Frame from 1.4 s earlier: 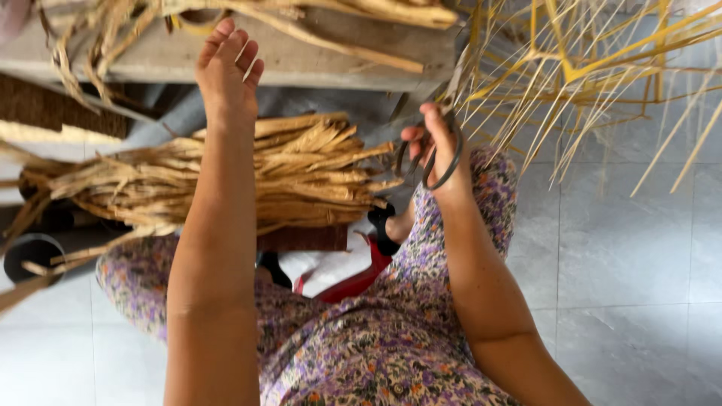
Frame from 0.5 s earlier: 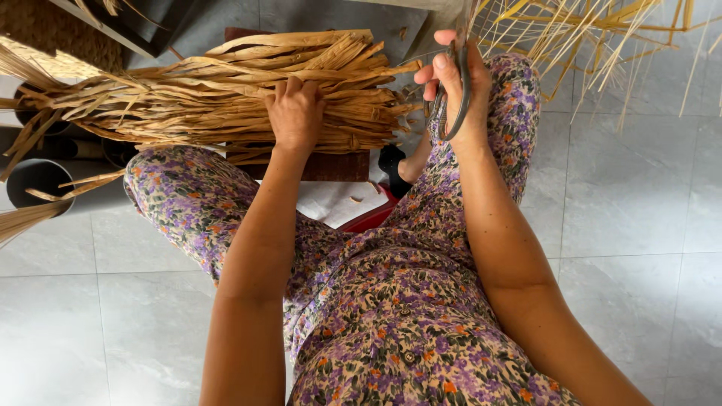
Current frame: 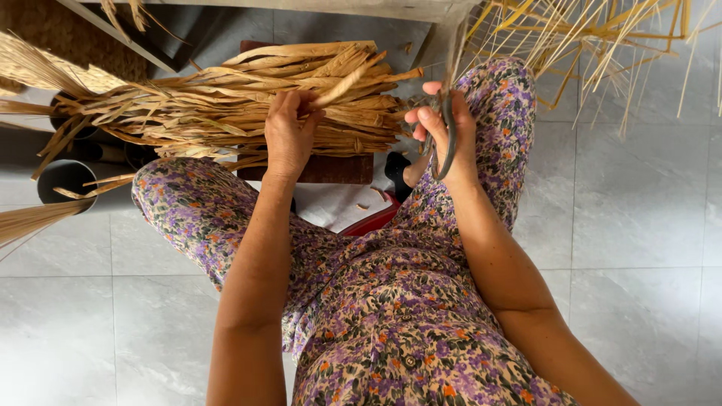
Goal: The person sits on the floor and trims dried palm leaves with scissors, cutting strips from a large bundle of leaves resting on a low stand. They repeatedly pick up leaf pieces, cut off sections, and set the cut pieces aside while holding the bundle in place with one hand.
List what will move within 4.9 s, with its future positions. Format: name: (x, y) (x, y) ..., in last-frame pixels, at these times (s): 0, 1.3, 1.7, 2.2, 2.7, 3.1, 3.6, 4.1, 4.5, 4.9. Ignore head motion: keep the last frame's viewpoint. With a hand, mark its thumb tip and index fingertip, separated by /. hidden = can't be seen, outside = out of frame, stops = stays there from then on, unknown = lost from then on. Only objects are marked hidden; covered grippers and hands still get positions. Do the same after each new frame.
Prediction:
large metal scissors: (444, 101) (418, 136) (404, 160) (408, 162) (491, 114) (483, 105) (471, 112) (465, 107) (482, 110) (450, 137)
handful of dried palm leaf strips: (329, 95) (370, 137) (367, 144) (364, 146) (264, 110) (347, 97) (333, 95) (329, 82) (382, 152) (345, 129)
left hand: (321, 112)/(311, 99) (365, 158)/(389, 163) (360, 161)/(376, 167) (355, 163)/(370, 166) (298, 126)/(297, 111) (353, 115)/(347, 107) (329, 100)/(325, 102) (335, 95)/(332, 90) (395, 167)/(385, 146) (364, 142)/(361, 126)
right hand: (422, 110)/(428, 89) (393, 182)/(413, 122) (391, 208)/(396, 145) (399, 206)/(398, 150) (477, 134)/(465, 110) (477, 115)/(463, 95) (459, 119)/(452, 99) (437, 126)/(445, 98) (439, 138)/(458, 95) (429, 178)/(434, 119)

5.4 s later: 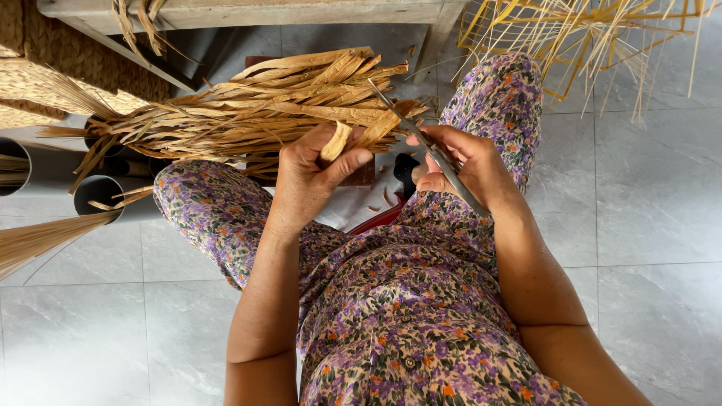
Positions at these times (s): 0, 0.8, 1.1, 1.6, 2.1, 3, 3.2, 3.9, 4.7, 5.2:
large metal scissors: (432, 151) (490, 99) (491, 100) (470, 108) (456, 119) (449, 127) (441, 127) (396, 153) (388, 159) (386, 160)
handful of dried palm leaf strips: (350, 138) (282, 45) (346, 105) (329, 104) (369, 153) (361, 161) (361, 161) (330, 156) (329, 158) (335, 152)
left hand: (370, 156)/(361, 133) (291, 76)/(271, 63) (347, 119)/(338, 111) (337, 113)/(334, 106) (385, 165)/(386, 155) (391, 166)/(398, 156) (390, 164)/(395, 155) (360, 150)/(362, 141) (356, 153)/(346, 144) (365, 149)/(359, 153)
right hand: (417, 187)/(415, 138) (486, 113)/(469, 92) (484, 114)/(468, 94) (442, 126)/(448, 96) (412, 160)/(433, 103) (407, 154)/(428, 109) (400, 156)/(421, 113) (372, 192)/(395, 128) (368, 203)/(385, 130) (366, 203)/(388, 144)

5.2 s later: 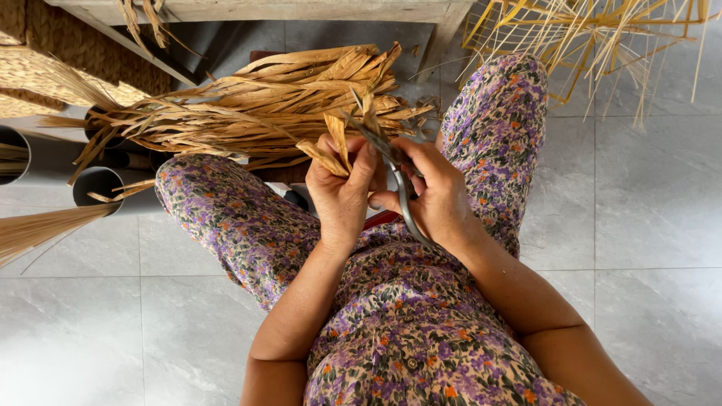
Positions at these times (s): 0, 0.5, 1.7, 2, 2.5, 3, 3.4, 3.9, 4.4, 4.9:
large metal scissors: (390, 158) (414, 145) (476, 120) (421, 169) (426, 165) (436, 152) (465, 127) (468, 130) (449, 149) (452, 159)
handful of dried palm leaf strips: (340, 149) (366, 145) (307, 137) (333, 133) (348, 143) (356, 142) (347, 145) (376, 165) (369, 163) (372, 175)
left hand: (370, 146)/(364, 150) (397, 153)/(393, 128) (301, 126)/(302, 124) (339, 129)/(331, 130) (365, 152)/(361, 132) (363, 157)/(362, 152) (359, 158)/(365, 151) (392, 171)/(401, 167) (399, 174)/(397, 162) (401, 175)/(396, 166)
right hand: (369, 201)/(393, 142) (388, 175)/(408, 130) (452, 131)/(457, 104) (403, 207)/(408, 141) (410, 203)/(414, 149) (420, 185)/(424, 142) (432, 155)/(445, 118) (427, 153)/(445, 115) (414, 166)/(431, 132) (413, 172)/(434, 134)

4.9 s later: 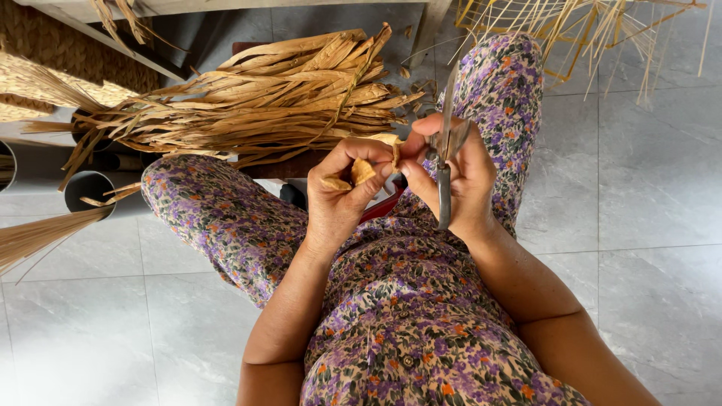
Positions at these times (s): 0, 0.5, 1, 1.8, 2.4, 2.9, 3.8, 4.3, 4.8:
large metal scissors: (443, 149) (421, 159) (442, 141) (458, 135) (394, 158) (388, 156) (398, 150) (466, 105) (492, 94)
handful of dried palm leaf strips: (361, 169) (369, 178) (363, 176) (372, 167) (328, 157) (329, 154) (358, 155) (241, 131) (122, 130)
left hand: (391, 168)/(385, 158) (389, 177)/(379, 164) (385, 166)/(379, 164) (399, 176)/(391, 153) (352, 142)/(348, 140) (360, 143)/(356, 142) (380, 159)/(369, 163) (243, 131)/(241, 114) (140, 36)/(139, 28)
right hand: (403, 164)/(424, 124) (403, 163)/(411, 132) (406, 159)/(421, 129) (414, 159)/(433, 120) (371, 198)/(389, 131) (365, 196)/(381, 145) (377, 191)/(394, 140) (448, 127)/(438, 113) (495, 101)/(468, 95)

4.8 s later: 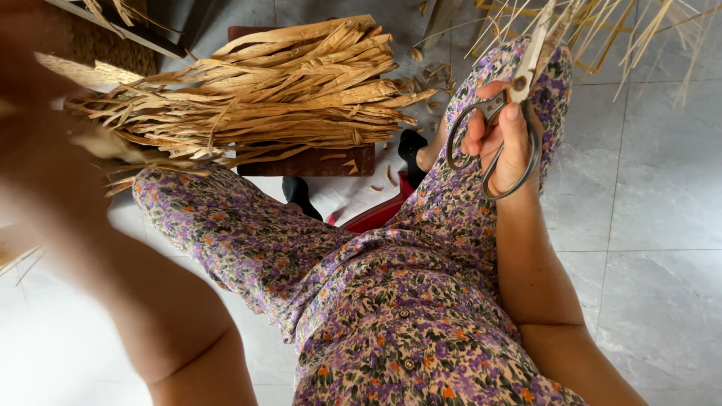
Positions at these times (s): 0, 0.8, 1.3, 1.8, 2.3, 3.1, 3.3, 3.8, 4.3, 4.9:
large metal scissors: (513, 96) (462, 128) (443, 141) (436, 141) (489, 96) (472, 95) (433, 111) (416, 145) (465, 113) (461, 113)
handful of dried palm leaf strips: (102, 141) (324, 57) (344, 108) (338, 130) (275, 73) (329, 52) (310, 83) (331, 120) (301, 96) (320, 26)
left hand: (114, 34)/(113, 23) (337, 77)/(329, 70) (354, 120)/(347, 96) (346, 149)/(335, 113) (297, 78)/(290, 73) (340, 65)/(336, 55) (333, 91)/(335, 81) (344, 131)/(344, 127) (310, 103)/(306, 83) (317, 51)/(306, 41)
right hand: (517, 105)/(486, 93) (444, 158)/(443, 109) (416, 170)/(428, 111) (415, 175)/(420, 137) (481, 109)/(462, 92) (451, 109)/(446, 85) (416, 138)/(421, 102) (395, 183)/(400, 129) (445, 136)/(440, 117) (440, 129)/(439, 109)

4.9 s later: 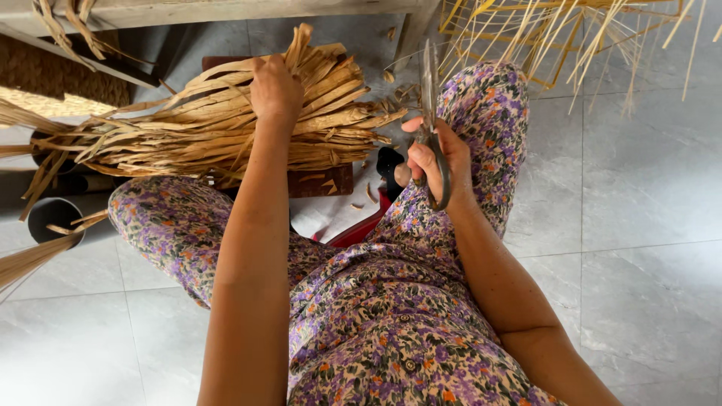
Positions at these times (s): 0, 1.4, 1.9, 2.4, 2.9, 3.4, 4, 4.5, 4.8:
large metal scissors: (430, 130) (399, 153) (429, 135) (388, 173) (370, 165) (378, 163) (413, 145) (434, 118) (434, 115)
handful of dried palm leaf strips: (293, 54) (293, 144) (344, 167) (305, 147) (317, 145) (326, 148) (325, 150) (341, 109) (348, 91)
left hand: (292, 77)/(281, 68) (319, 158)/(321, 136) (357, 190)/(351, 165) (330, 165)/(331, 153) (349, 158)/(345, 144) (356, 163)/(355, 152) (344, 162)/(342, 146) unknown
right hand: (411, 146)/(410, 128) (371, 191)/(377, 141) (382, 171)/(396, 124) (355, 204)/(376, 139) (341, 204)/(364, 143) (356, 198)/(365, 152) (395, 167)/(390, 149) (428, 126)/(413, 116) (404, 128)/(421, 100)

